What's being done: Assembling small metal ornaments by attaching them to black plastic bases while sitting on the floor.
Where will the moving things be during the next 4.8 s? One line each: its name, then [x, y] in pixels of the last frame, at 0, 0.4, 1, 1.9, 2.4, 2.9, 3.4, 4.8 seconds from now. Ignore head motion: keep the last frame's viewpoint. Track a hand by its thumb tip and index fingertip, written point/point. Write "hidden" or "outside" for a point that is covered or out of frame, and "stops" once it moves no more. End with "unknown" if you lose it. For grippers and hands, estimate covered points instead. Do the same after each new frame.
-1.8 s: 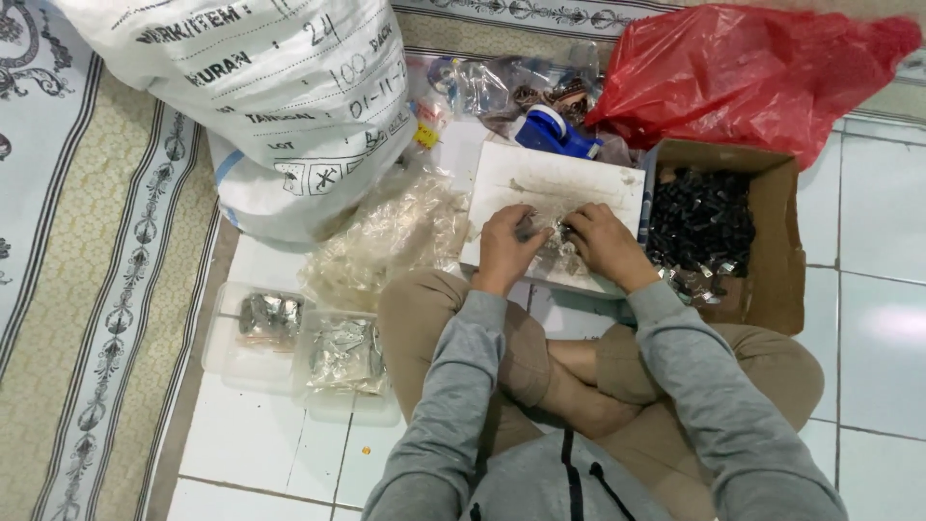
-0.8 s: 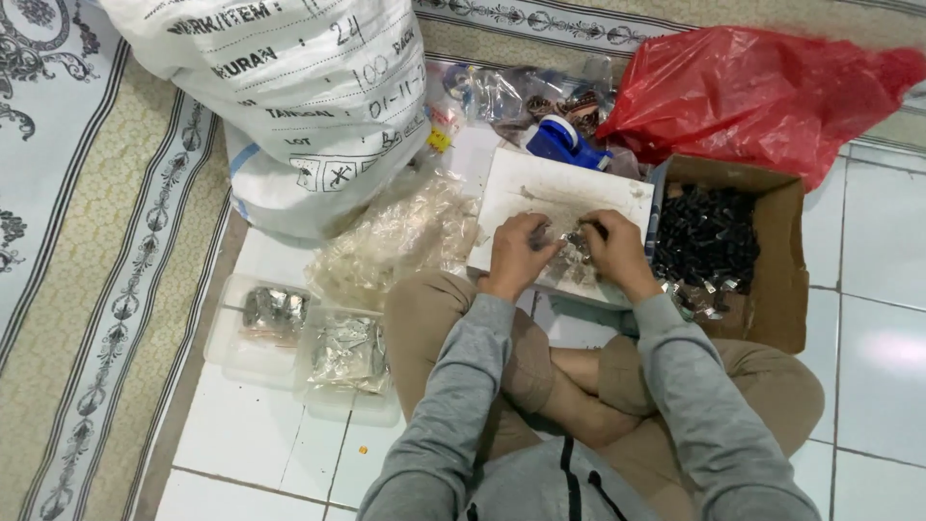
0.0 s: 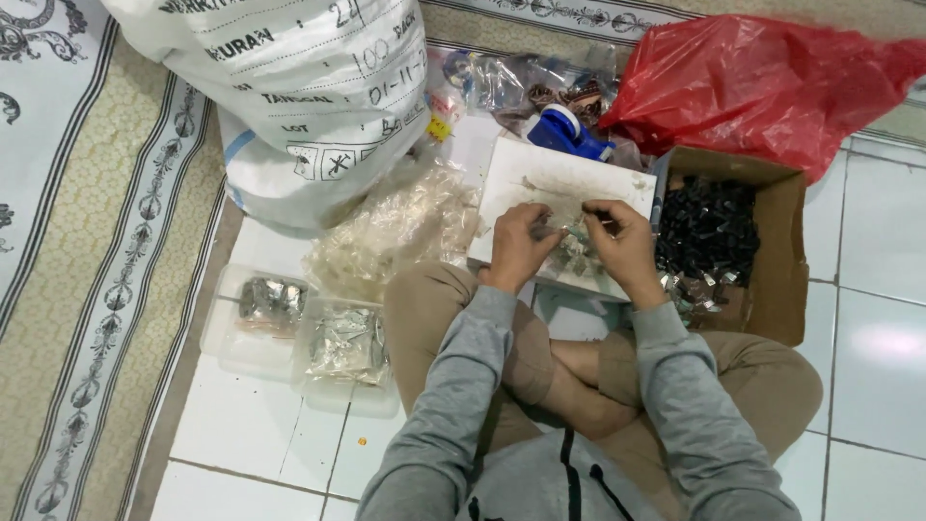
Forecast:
right hand: [591, 219]/[586, 208] [577, 246]/[589, 223] [576, 238]/[577, 231] [559, 225]/[562, 210] [588, 255]/[584, 223] [575, 244]/[572, 228] [573, 242]/[577, 233] [569, 239]/[561, 232]

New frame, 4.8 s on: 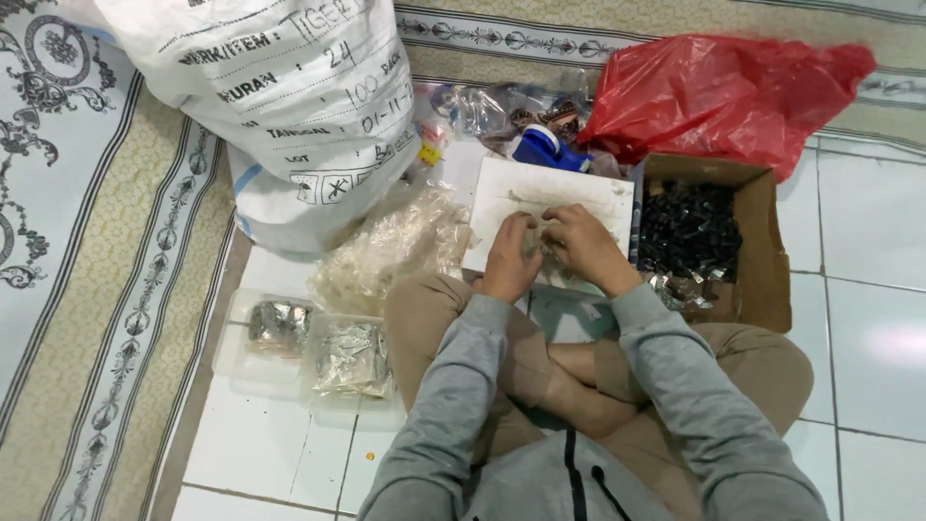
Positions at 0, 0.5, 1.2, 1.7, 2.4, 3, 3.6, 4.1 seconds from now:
bunch of shiny metal pieces: [538, 232] [565, 245] [577, 245] [558, 245] [556, 245] [545, 246] [552, 232] [344, 259]
left hand: [537, 249]/[537, 223] [562, 256]/[561, 251] [546, 251]/[544, 244] [538, 249]/[541, 241] [531, 249]/[528, 242] [527, 249]/[524, 243] [531, 232]/[532, 226] [319, 299]/[315, 292]
right hand: [554, 247]/[547, 241] [580, 248]/[573, 243] [591, 259]/[612, 225] [564, 247]/[570, 240] [559, 260]/[580, 225] [543, 266]/[555, 229] [571, 230]/[566, 217] [354, 259]/[349, 232]

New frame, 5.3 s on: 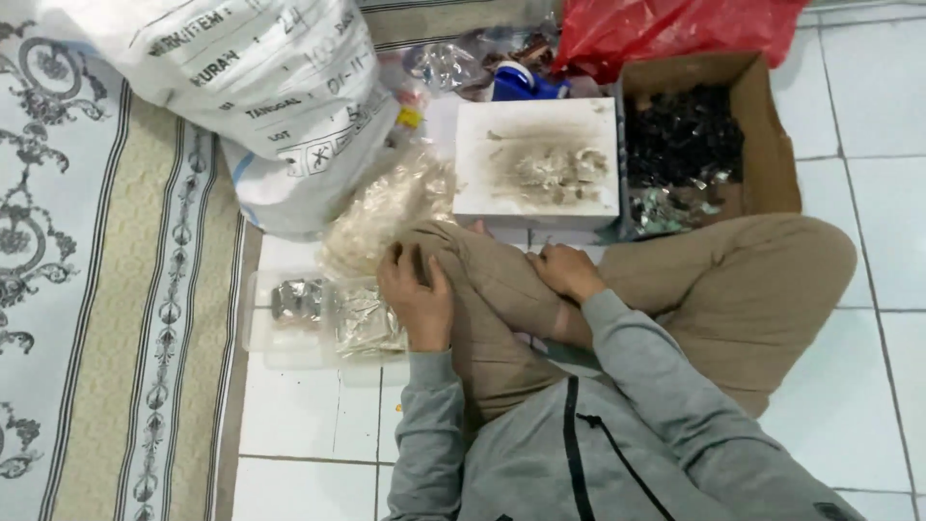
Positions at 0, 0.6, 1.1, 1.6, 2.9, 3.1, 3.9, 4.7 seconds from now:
left hand: [432, 258]/[417, 246] [584, 251]/[577, 233] [543, 267]/[531, 263] [643, 183]/[643, 184] [653, 203]/[652, 208] [671, 208]/[667, 205] [663, 192]/[657, 196] [682, 176]/[675, 184]
right hand: [531, 255]/[545, 265] [594, 239]/[617, 267] [608, 254]/[608, 253] [683, 206]/[686, 200] [683, 215]/[676, 208] [680, 217]/[675, 212] [663, 208]/[667, 205] [683, 198]/[684, 195]

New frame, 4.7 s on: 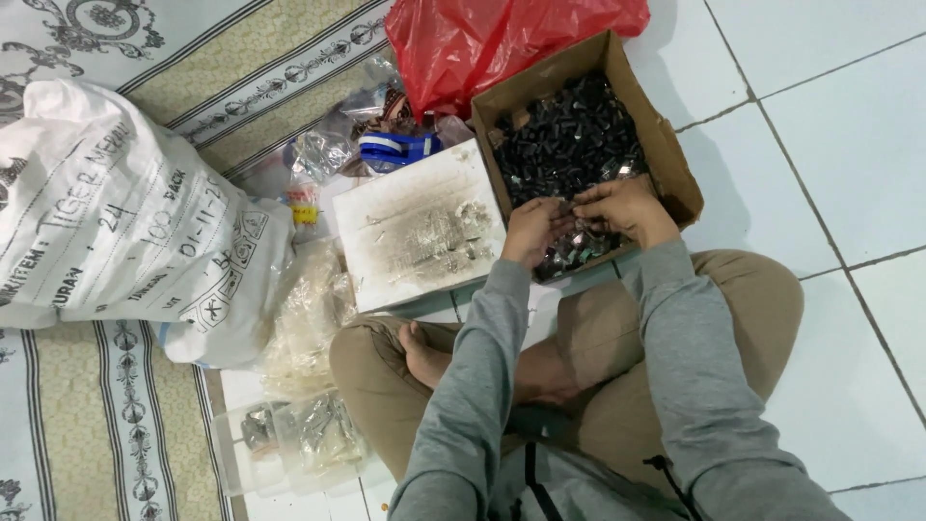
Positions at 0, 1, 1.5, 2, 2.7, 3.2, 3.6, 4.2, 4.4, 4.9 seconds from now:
small silver metal ornaments: [566, 211] [433, 243] [416, 233] [424, 222] stops
left hand: [558, 197]/[561, 201] [411, 251]/[416, 244] [385, 253]/[388, 238] [521, 230]/[524, 217] [551, 210]/[552, 214] [559, 224]/[560, 222] [560, 223]/[563, 226] [569, 213]/[574, 207] [567, 205]/[574, 200] [571, 194]/[571, 193]
right hand: [574, 212]/[579, 203] [441, 228]/[437, 223] [447, 217]/[433, 205] [602, 202]/[605, 186] [588, 215]/[592, 221] [585, 214]/[579, 218] [585, 223]/[576, 210] [588, 203]/[589, 203] [589, 197]/[587, 195] [591, 193]/[583, 191]

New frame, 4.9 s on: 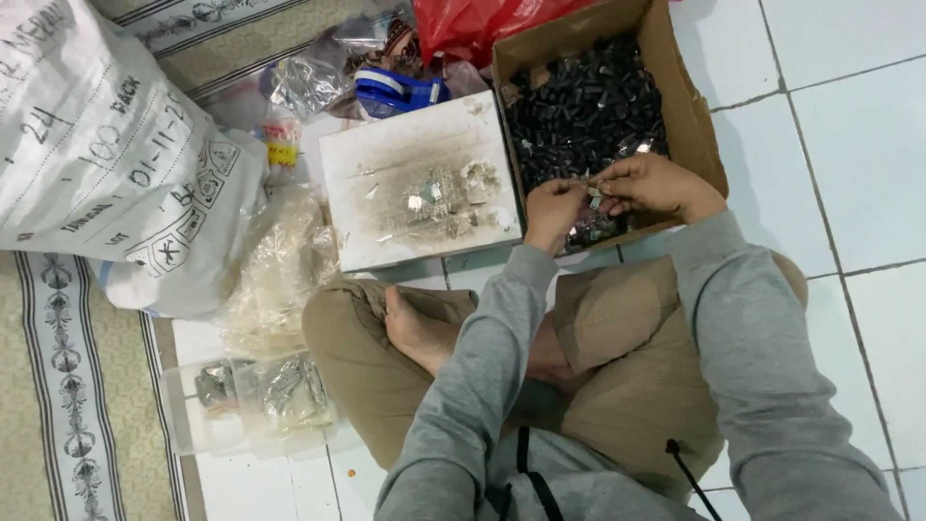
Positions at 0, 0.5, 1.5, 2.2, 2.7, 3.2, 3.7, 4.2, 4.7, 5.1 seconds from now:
small silver metal ornaments: [593, 195] [599, 193] [602, 182] [496, 184] [405, 193] [372, 196] [379, 194] [382, 185] [400, 180] [402, 182]
left hand: [584, 189]/[583, 187] [582, 196]/[586, 187] [599, 194]/[598, 188] [491, 191]/[497, 170] [401, 201]/[407, 175] [368, 212]/[377, 185] [374, 206]/[381, 184] [387, 204]/[392, 178] [380, 201]/[390, 175] [394, 198]/[399, 170]
right hand: [605, 190]/[595, 186] [613, 195]/[600, 184] [612, 183]/[608, 182] [511, 172]/[512, 172] [438, 189]/[431, 177] [409, 218]/[410, 201] [416, 211]/[417, 202] [414, 205]/[416, 199] [449, 183]/[447, 176] [547, 189]/[545, 182]

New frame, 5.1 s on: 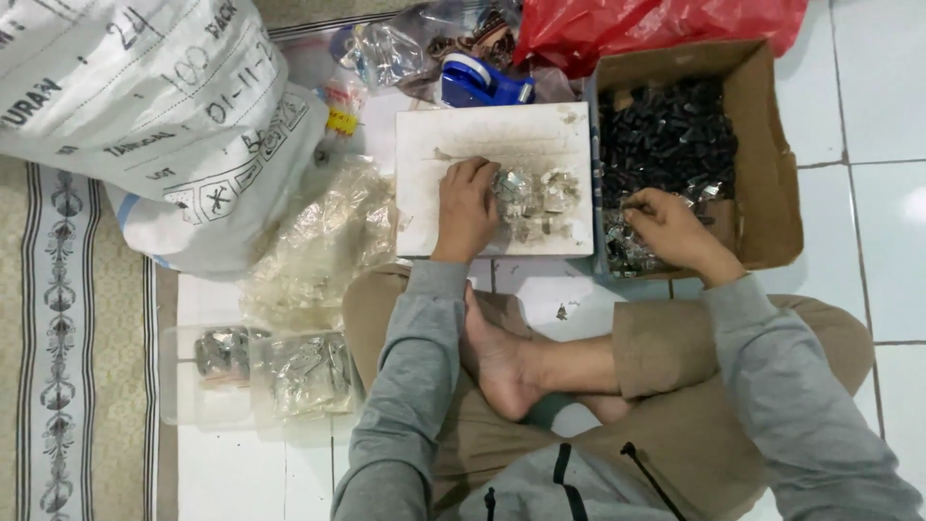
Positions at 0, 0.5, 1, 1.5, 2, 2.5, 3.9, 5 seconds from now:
left hand: [487, 194]/[499, 167] [489, 184]/[496, 172] [535, 187]/[544, 171] [627, 205]/[628, 205] [629, 215]/[631, 215] [645, 189]/[650, 190] [617, 223]/[615, 233] [629, 203]/[636, 216]
right hand: [633, 216]/[628, 208] [660, 229]/[653, 225] [674, 234]/[674, 223] [708, 199]/[713, 192] [705, 198]/[706, 199] [659, 210]/[657, 215] [664, 220]/[664, 219] [715, 201]/[710, 189]

